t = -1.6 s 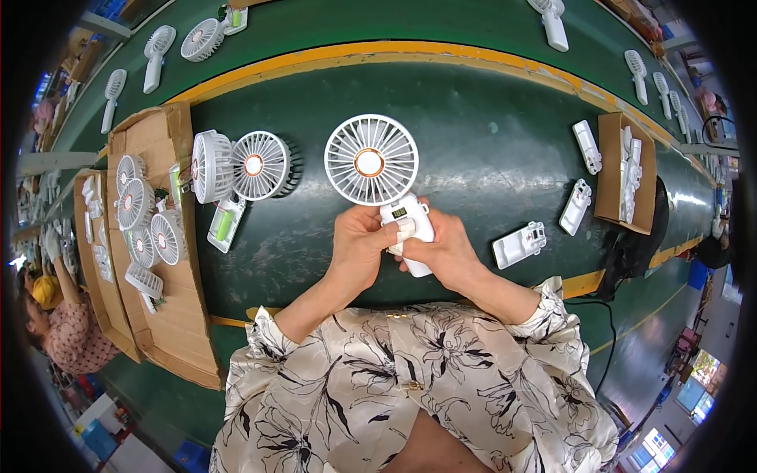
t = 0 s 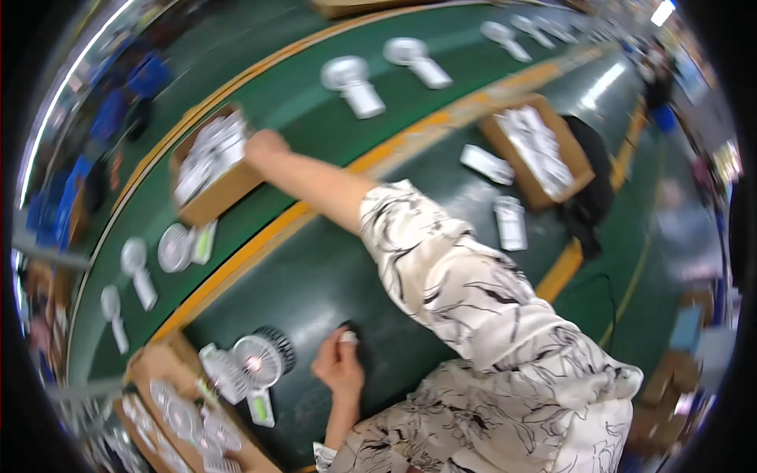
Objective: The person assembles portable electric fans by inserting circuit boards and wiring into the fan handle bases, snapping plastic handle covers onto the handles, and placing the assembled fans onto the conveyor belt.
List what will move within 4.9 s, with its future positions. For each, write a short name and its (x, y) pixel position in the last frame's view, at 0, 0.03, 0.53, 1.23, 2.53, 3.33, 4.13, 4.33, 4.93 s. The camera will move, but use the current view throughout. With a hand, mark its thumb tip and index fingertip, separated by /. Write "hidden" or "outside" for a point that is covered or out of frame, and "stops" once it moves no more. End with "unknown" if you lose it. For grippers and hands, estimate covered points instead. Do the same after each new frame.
small cardboard box: (218, 168) (215, 176) (372, 199) (446, 201) (550, 111) (509, 146) (532, 113) (474, 118) (417, 256)
pile of white plastic handle covers: (211, 156) (210, 165) (403, 182) (497, 189) (536, 108) (512, 171) (488, 230) (473, 252) (503, 322)
left hand: (344, 340)/(342, 332) (338, 343)/(337, 334) (327, 328)/(323, 312) (394, 225)/(393, 215) (489, 143)/(487, 146) (404, 150)/(418, 141) (405, 196)/(408, 189) (386, 214)/(380, 195) (365, 375)/(362, 362)
right hand: (248, 148)/(252, 153) (248, 153)/(253, 156) (429, 168)/(424, 174) (514, 197)/(502, 197) (608, 106)/(602, 103) (559, 164)/(558, 114) (587, 154)/(603, 93) (589, 126)/(575, 92) (349, 153)/(351, 147)

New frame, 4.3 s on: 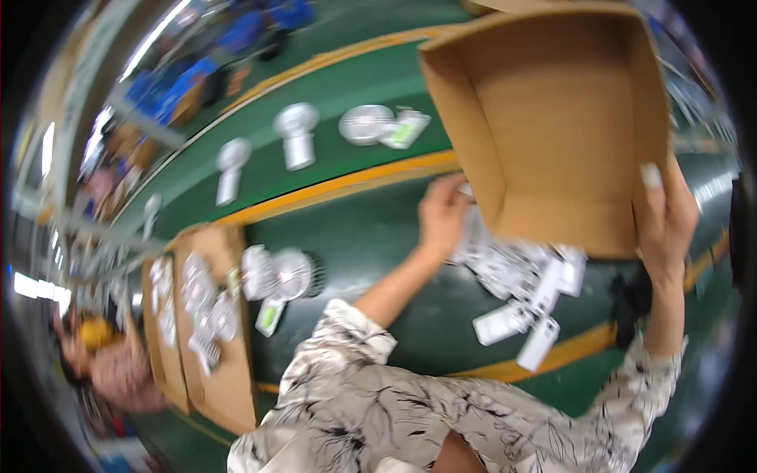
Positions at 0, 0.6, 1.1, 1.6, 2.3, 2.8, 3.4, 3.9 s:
white handheld fan: (381, 125) (381, 125) (381, 125) (381, 125) (381, 125) (381, 125) (457, 128) (381, 216)
small cardboard box: (554, 132) (461, 231) (113, 180) hidden hidden hidden hidden hidden
pile of white plastic handle covers: (515, 258) (506, 332) (506, 332) (506, 332) (531, 248) (551, 214) (517, 223) (517, 223)
white plastic handle cover: (502, 323) (502, 323) (502, 323) (502, 323) (501, 325) (520, 285) stops
left hand: (460, 198)/(462, 180) (372, 328)/(377, 315) (354, 325)/(354, 313) (351, 323)/(351, 314) (459, 253)/(464, 214) (502, 210)/(501, 178) (382, 288)/(383, 269) (330, 274)/(326, 254)
right hand: (657, 180)/(653, 140) (434, 120)/(438, 117) (133, 152)/(132, 143) (345, 126)/(345, 109) (509, 348)/(500, 317) (514, 225)/(521, 199) (457, 134)/(460, 108) (389, 207)/(395, 189)

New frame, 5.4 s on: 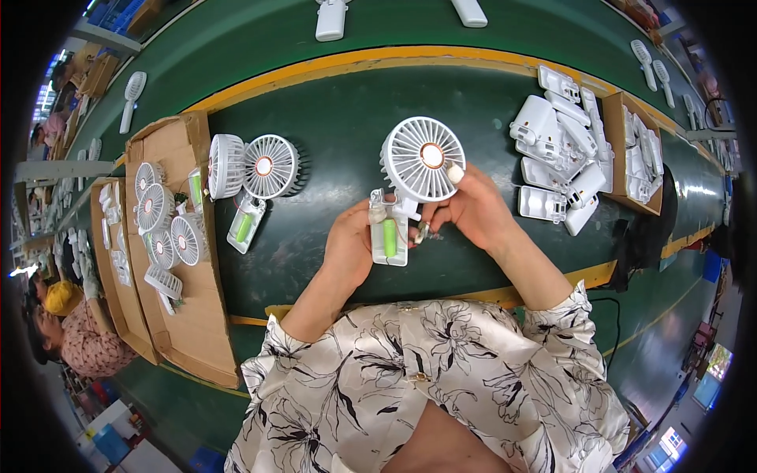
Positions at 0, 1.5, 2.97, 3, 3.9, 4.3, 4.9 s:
white handheld fan: (413, 183) (405, 190) (393, 177) (394, 178) (397, 192) stops
left hand: (383, 212)/(398, 199) (398, 202)/(409, 205) (392, 194)/(409, 190) stops
right hand: (452, 167)/(424, 168) (414, 232)/(407, 215) (424, 230)/(423, 222) (424, 229)/(423, 221) (438, 205)/(428, 198) (438, 204)/(429, 198) unknown

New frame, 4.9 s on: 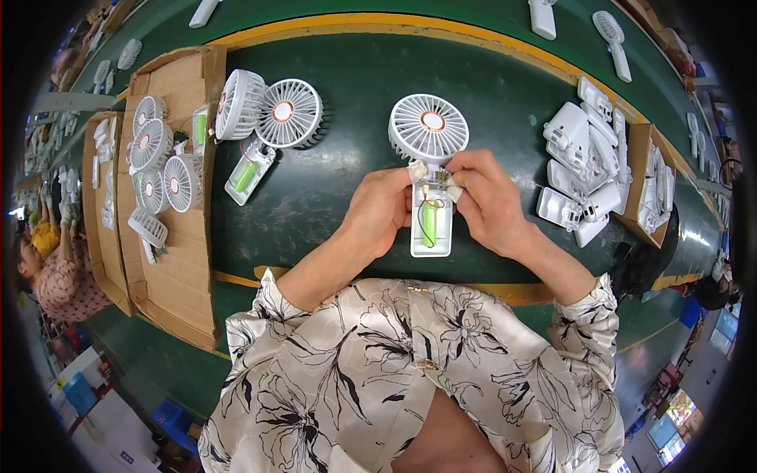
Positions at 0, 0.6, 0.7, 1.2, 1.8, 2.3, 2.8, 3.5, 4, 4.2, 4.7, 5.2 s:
white handheld fan: (431, 166) (430, 167) (429, 166) (427, 169) (425, 170) (387, 137) (402, 145) (412, 167) (412, 156) (413, 161) (415, 156) (420, 157)
white plastic handle cover: (564, 125) (564, 125) (564, 125) (564, 125) (564, 125) (564, 125) (564, 125) (560, 137) (552, 118) (538, 128) (426, 219) (433, 199)
left hand: (416, 165)/(434, 172) (426, 181)/(435, 185) (430, 190)/(436, 186) (422, 192)/(431, 191) (426, 189)/(437, 186) (411, 160)/(416, 140) (411, 176)/(418, 165) (414, 191)/(425, 183) (419, 174)/(429, 171) (419, 181)/(429, 176) (409, 163)/(430, 171) (408, 156)/(434, 167)

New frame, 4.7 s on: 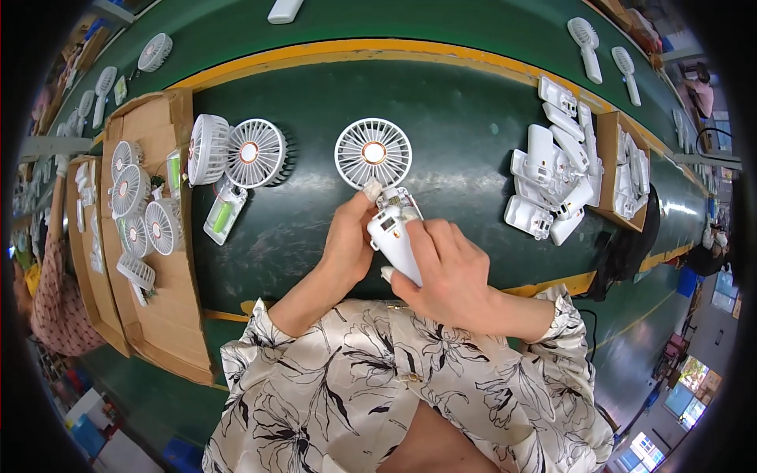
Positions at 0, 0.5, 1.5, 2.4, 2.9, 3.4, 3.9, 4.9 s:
white handheld fan: (381, 181) (388, 181) (357, 177) (356, 164) outside (508, 15) stops
white handheld fan: (150, 58) (150, 58) (150, 58) (150, 58) (150, 58) (183, 19) (219, 47) (525, 123)
white plastic handle cover: (396, 242) (401, 221) (399, 216) (403, 203) hidden hidden hidden hidden
left hand: (375, 189)/(397, 194) (373, 183)/(400, 190) (384, 194)/(393, 177) (400, 197)/(400, 163) (417, 201)/(419, 190) (418, 210)/(425, 203) (421, 203)/(420, 195) (418, 196)/(424, 172)
right hand: (410, 270)/(414, 224) (406, 242)/(419, 207) (402, 231)/(415, 205) (398, 217)/(400, 201) (504, 6)/outside (216, 28)/outside (297, 80)/(311, 25) (545, 97)/(552, 77)

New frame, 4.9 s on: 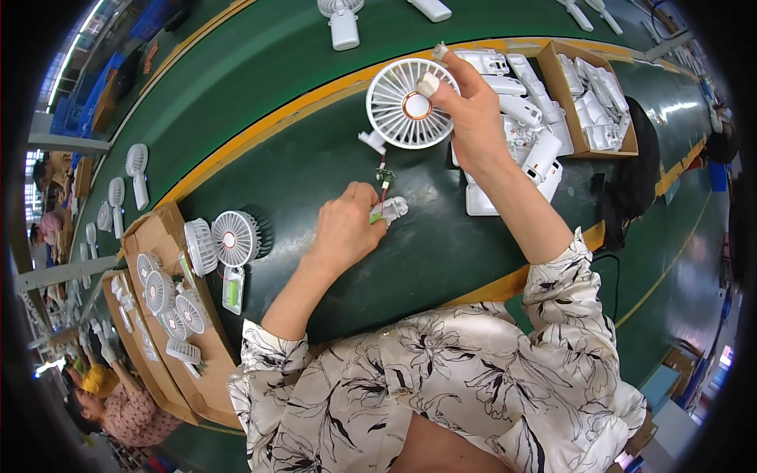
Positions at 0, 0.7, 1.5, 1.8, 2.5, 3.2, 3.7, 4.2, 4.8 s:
white handheld fan: (407, 123) (350, 212) (346, 207) (336, 208) (364, 226) (327, 205) (326, 210) (321, 216) (319, 219)
left hand: (376, 223)/(372, 201) (359, 242)/(364, 224) (350, 231)/(355, 226) (340, 224)/(351, 221) (367, 238)/(381, 245) (334, 217)/(351, 209) (334, 213)/(354, 210) (333, 211)/(359, 205) (328, 212)/(354, 204)
right hand: (425, 83)/(440, 52) (364, 151)/(356, 140) (350, 163)/(351, 138) (378, 235)/(359, 224) (388, 256)/(380, 251) (376, 240)/(375, 237) (378, 214)/(370, 210) (372, 204)/(364, 203) (368, 205)/(358, 202)

